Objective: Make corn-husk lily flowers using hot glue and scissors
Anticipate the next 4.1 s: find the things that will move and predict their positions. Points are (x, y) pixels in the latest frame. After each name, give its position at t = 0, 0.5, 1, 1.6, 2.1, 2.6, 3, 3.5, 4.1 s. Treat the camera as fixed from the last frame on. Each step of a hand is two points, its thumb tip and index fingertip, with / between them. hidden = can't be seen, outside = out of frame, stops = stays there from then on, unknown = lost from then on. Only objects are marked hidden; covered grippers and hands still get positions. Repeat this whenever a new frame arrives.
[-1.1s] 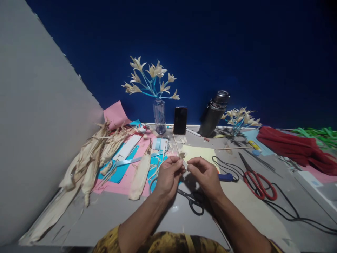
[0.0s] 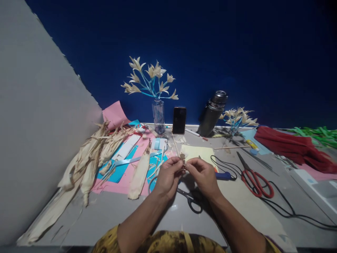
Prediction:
small corn-husk flower piece: (183, 161) (187, 162) (193, 163) (194, 163) (194, 165) (188, 163) (194, 162) (185, 162) (189, 161)
left hand: (186, 162)/(181, 162) (189, 165)/(184, 165) (190, 168)/(186, 167) (189, 170)/(185, 170) (190, 170)/(187, 170) (186, 166)/(186, 169) (188, 166)/(191, 165) (187, 162)/(185, 164) (184, 165)/(185, 166)
right hand: (186, 165)/(187, 167) (191, 164)/(190, 167) (190, 167)/(190, 169) (189, 169)/(192, 173) (191, 169)/(193, 173) (190, 167)/(186, 169) (189, 167)/(186, 166) (192, 166)/(190, 170) (187, 165)/(187, 164)

